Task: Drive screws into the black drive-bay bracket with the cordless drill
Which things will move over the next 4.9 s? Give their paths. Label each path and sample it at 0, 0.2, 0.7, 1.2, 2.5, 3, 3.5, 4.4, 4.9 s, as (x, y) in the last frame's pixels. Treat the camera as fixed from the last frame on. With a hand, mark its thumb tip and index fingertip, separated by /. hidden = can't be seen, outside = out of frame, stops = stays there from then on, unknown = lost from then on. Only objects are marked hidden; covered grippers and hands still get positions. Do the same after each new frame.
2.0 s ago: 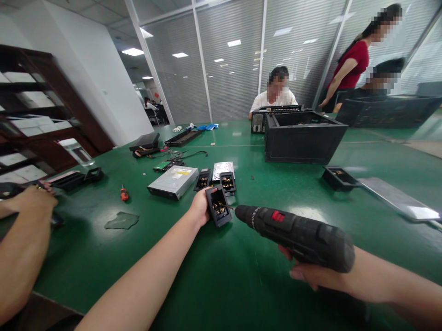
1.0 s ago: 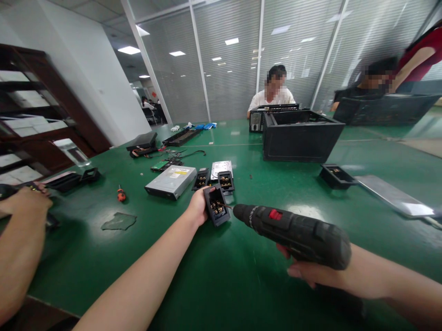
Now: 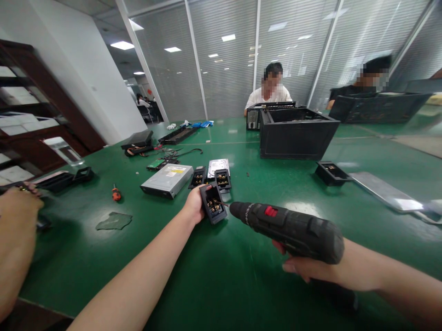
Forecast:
right hand: (288, 269)/(282, 253) (288, 269)/(280, 252) (288, 269)/(278, 250) (288, 268)/(279, 250) (288, 269)/(279, 250) (289, 269)/(278, 245) (288, 270)/(280, 251) (288, 268)/(281, 253) (288, 270)/(277, 248)

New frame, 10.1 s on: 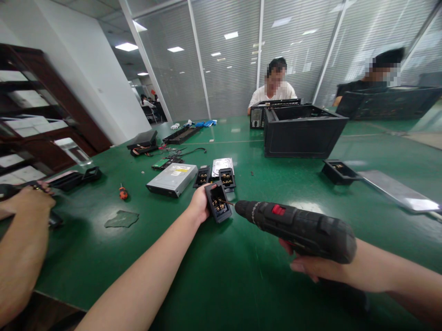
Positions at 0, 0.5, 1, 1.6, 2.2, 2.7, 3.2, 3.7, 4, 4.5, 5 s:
right hand: (296, 267)/(288, 251) (295, 266)/(289, 255) (295, 267)/(286, 252) (295, 268)/(284, 247) (295, 267)/(281, 243) (295, 266)/(285, 249) (294, 267)/(288, 253) stops

